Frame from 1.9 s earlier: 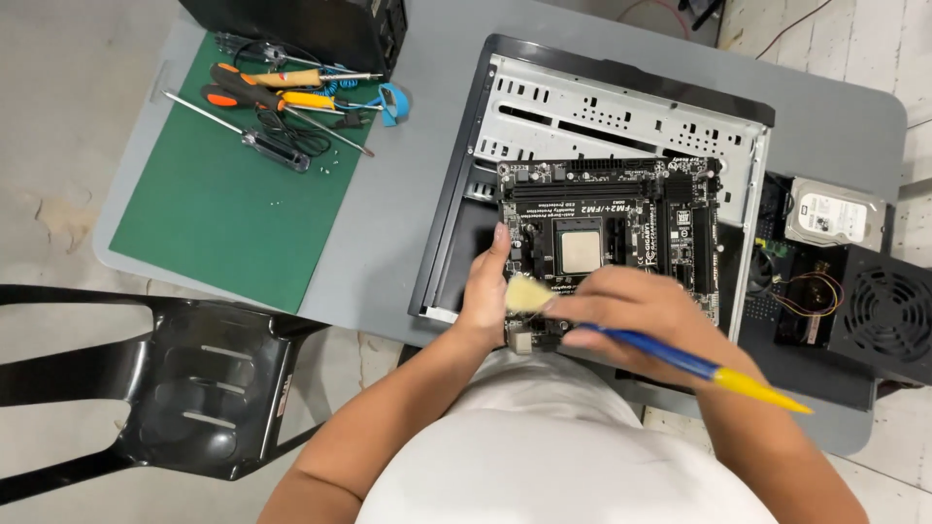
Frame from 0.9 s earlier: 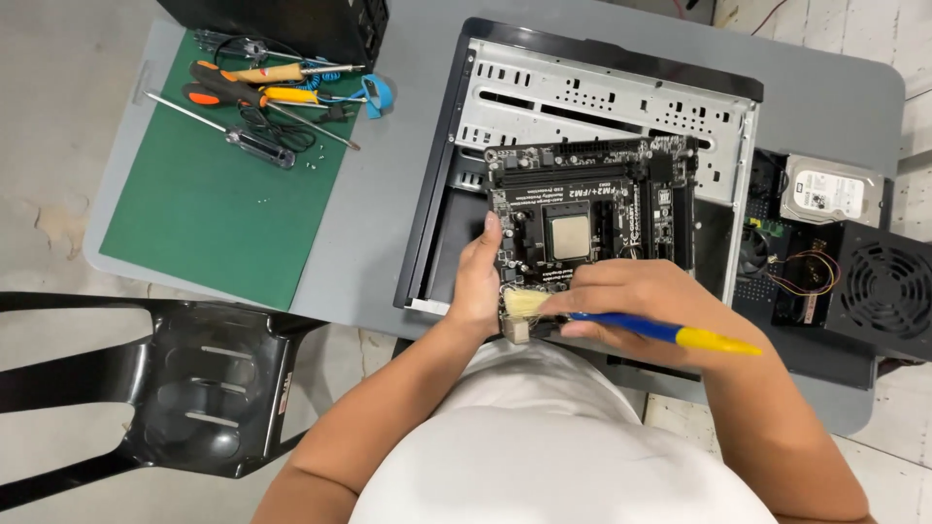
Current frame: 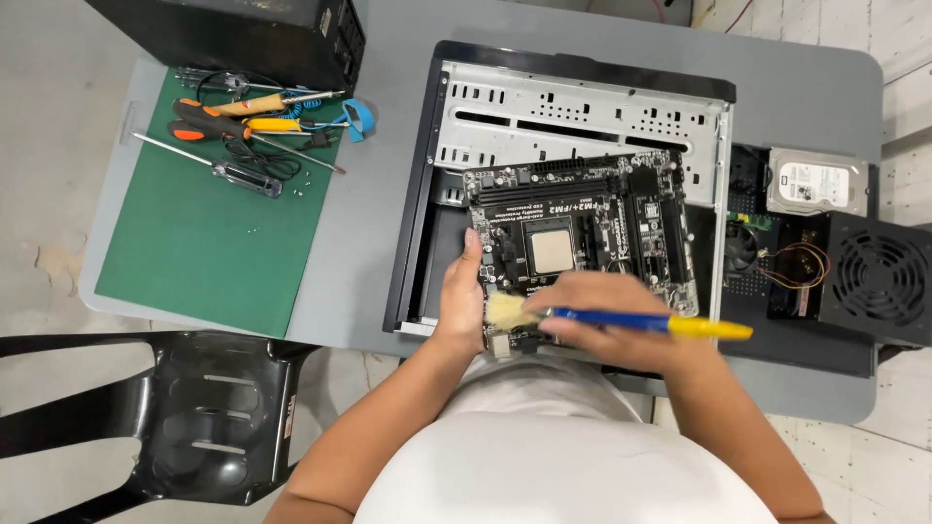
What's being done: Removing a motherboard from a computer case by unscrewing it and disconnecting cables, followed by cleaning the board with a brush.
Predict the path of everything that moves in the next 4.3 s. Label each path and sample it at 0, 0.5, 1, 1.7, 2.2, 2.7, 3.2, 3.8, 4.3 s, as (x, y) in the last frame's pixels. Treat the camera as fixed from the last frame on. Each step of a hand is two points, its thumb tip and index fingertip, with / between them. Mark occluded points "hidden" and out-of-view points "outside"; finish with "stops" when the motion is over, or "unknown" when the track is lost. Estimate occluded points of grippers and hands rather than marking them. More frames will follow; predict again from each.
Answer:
black motherboard: (578, 250) (580, 254) (588, 267) (587, 270) (580, 266) (564, 247) (591, 277) (554, 234) (578, 251)
blue and yellow paintbrush: (617, 320) (756, 252) (646, 290) (664, 241) (625, 274) (639, 297) (658, 259) (725, 302) (820, 275)
left hand: (470, 231)/(481, 237) (477, 237)/(485, 237) (482, 249)/(508, 249) (484, 248)/(514, 250) (471, 251)/(499, 253) (505, 244)/(500, 250) (513, 267)/(518, 262) (496, 233)/(495, 212) (503, 231)/(513, 245)
right hand: (546, 328)/(526, 313) (655, 238)/(660, 234) (570, 275)/(568, 265) (611, 236)/(606, 228) (596, 285)/(589, 294) (605, 299)/(598, 307) (625, 268)/(599, 261) (669, 280)/(663, 301) (764, 213)/(715, 238)

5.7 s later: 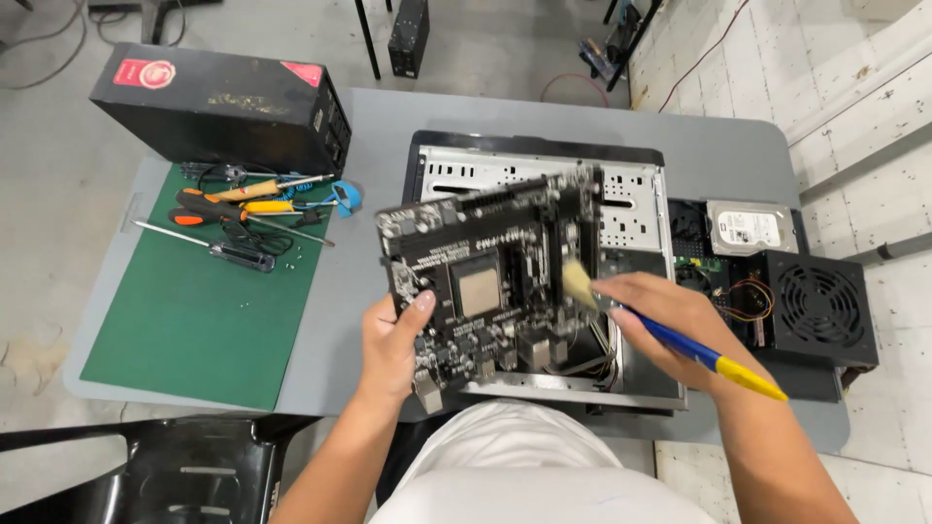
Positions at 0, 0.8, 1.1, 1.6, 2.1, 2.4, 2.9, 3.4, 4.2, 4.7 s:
black motherboard: (498, 284) (550, 289) (546, 289) (551, 294) (535, 301) (519, 282) (487, 273) (481, 261) (544, 266) (526, 248)
blue and yellow paintbrush: (670, 338) (671, 348) (717, 329) (705, 335) (775, 255) (777, 250) (734, 314) (700, 340) (644, 396) (651, 386)
left hand: (424, 299)/(430, 313) (502, 327)/(465, 356) (499, 332)/(462, 363) (494, 334)/(455, 367) (463, 322)/(429, 357) (434, 302)/(430, 323) (400, 285)/(410, 294) (394, 290)/(397, 297) (472, 297)/(471, 324) (471, 282)/(471, 317)
right hand: (613, 309)/(592, 292) (601, 296)/(598, 284) (629, 301)/(626, 288) (625, 294)/(625, 281) (712, 205)/(691, 198) (712, 219)/(700, 235) (667, 261)/(642, 274) (628, 294)/(598, 307) (510, 374)/(535, 394) (528, 346)/(556, 356)

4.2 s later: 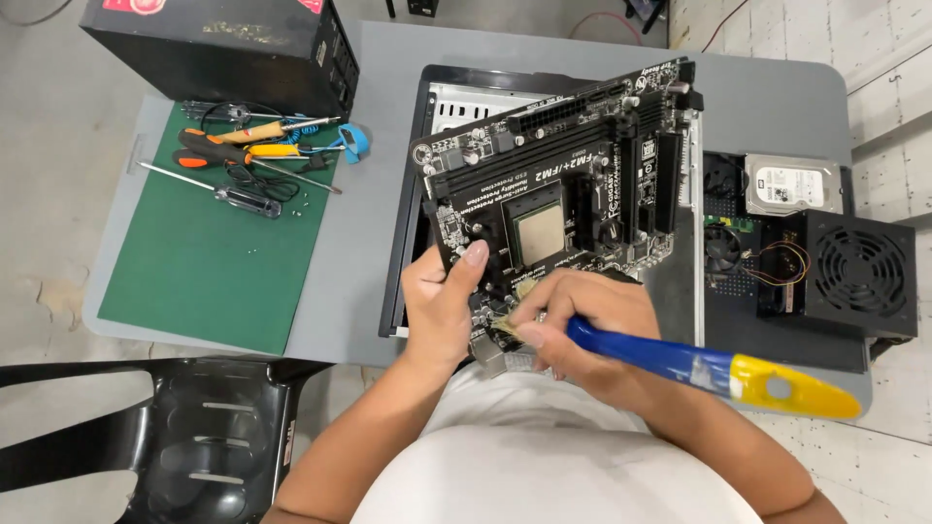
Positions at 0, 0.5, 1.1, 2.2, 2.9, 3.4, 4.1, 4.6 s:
black motherboard: (561, 215) (542, 194) (520, 192) (533, 171) (537, 182) (522, 181) (521, 182) (554, 178)
blue and yellow paintbrush: (663, 358) (671, 348) (640, 343) (620, 384) (701, 342) (646, 378) (701, 374) (756, 383)
left hand: (481, 248)/(478, 277) (479, 231)/(478, 269) (455, 225)/(463, 249) (430, 189)/(436, 181) (433, 203)/(429, 194) (434, 200)/(434, 189) (414, 203)/(433, 203) (425, 216)/(422, 207)
right hand: (516, 329)/(542, 351) (538, 300)/(567, 312) (562, 274)/(552, 268) (558, 297)/(553, 288) (597, 289)/(578, 288) (588, 292)/(582, 279) (638, 294)/(641, 268) (644, 264)/(655, 265)

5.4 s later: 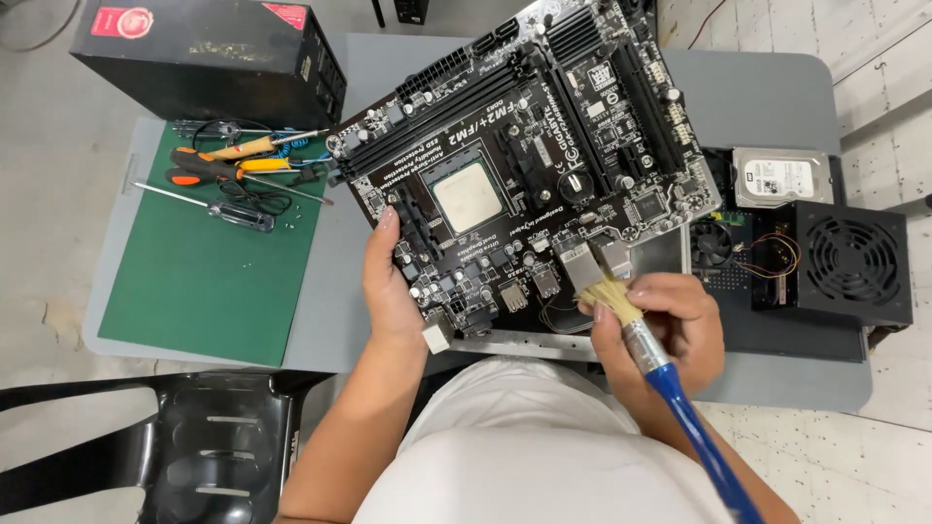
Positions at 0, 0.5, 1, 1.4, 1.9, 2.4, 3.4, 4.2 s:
black motherboard: (521, 175) (502, 179) (572, 211) (517, 206) (512, 218) (563, 238) (546, 239) (549, 226)
blue and yellow paintbrush: (679, 405) (660, 408) (732, 409) (815, 377) (886, 342) (760, 358) (736, 329) (691, 260)
left hand: (392, 217)/(393, 203) (348, 233)/(375, 210) (383, 243)/(412, 241) (347, 262)/(353, 299) (347, 276)/(335, 320) (443, 260)/(398, 295) (403, 270)/(363, 306) (428, 242)/(390, 285)
right hand: (595, 304)/(627, 302) (593, 309)/(611, 305) (616, 288)/(626, 305) (695, 288)/(719, 283) (808, 355)/(849, 304) (613, 348)/(631, 309) (595, 361)/(633, 314) (591, 314)/(606, 304)

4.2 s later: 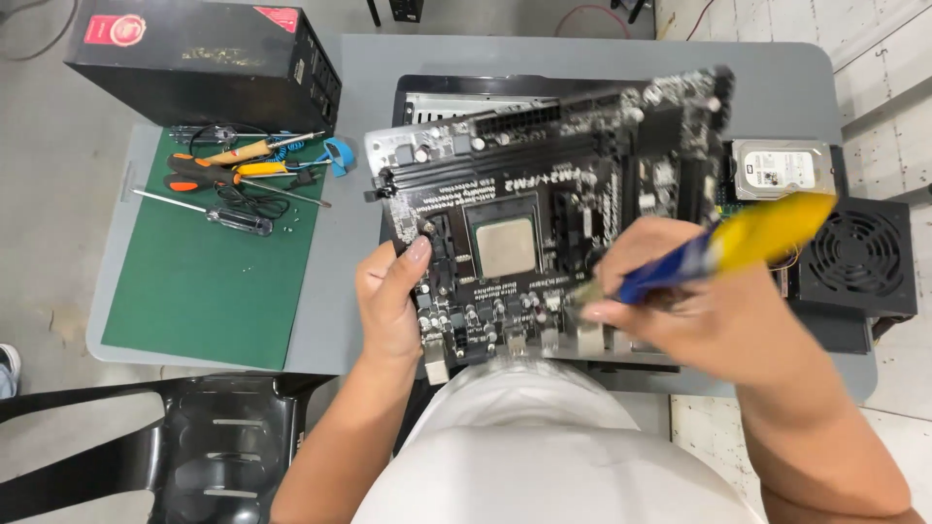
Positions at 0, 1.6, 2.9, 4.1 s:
black motherboard: (548, 226) (520, 205) (572, 237) (530, 220)
blue and yellow paintbrush: (692, 259) (896, 357) (723, 371) (773, 300)
left hand: (426, 245)/(389, 289) (372, 240)/(368, 279) (482, 264)/(447, 308) (425, 234)/(386, 278)
right hand: (591, 315)/(606, 304) (854, 370)/(847, 360) (630, 300)/(608, 275) (689, 247)/(660, 253)

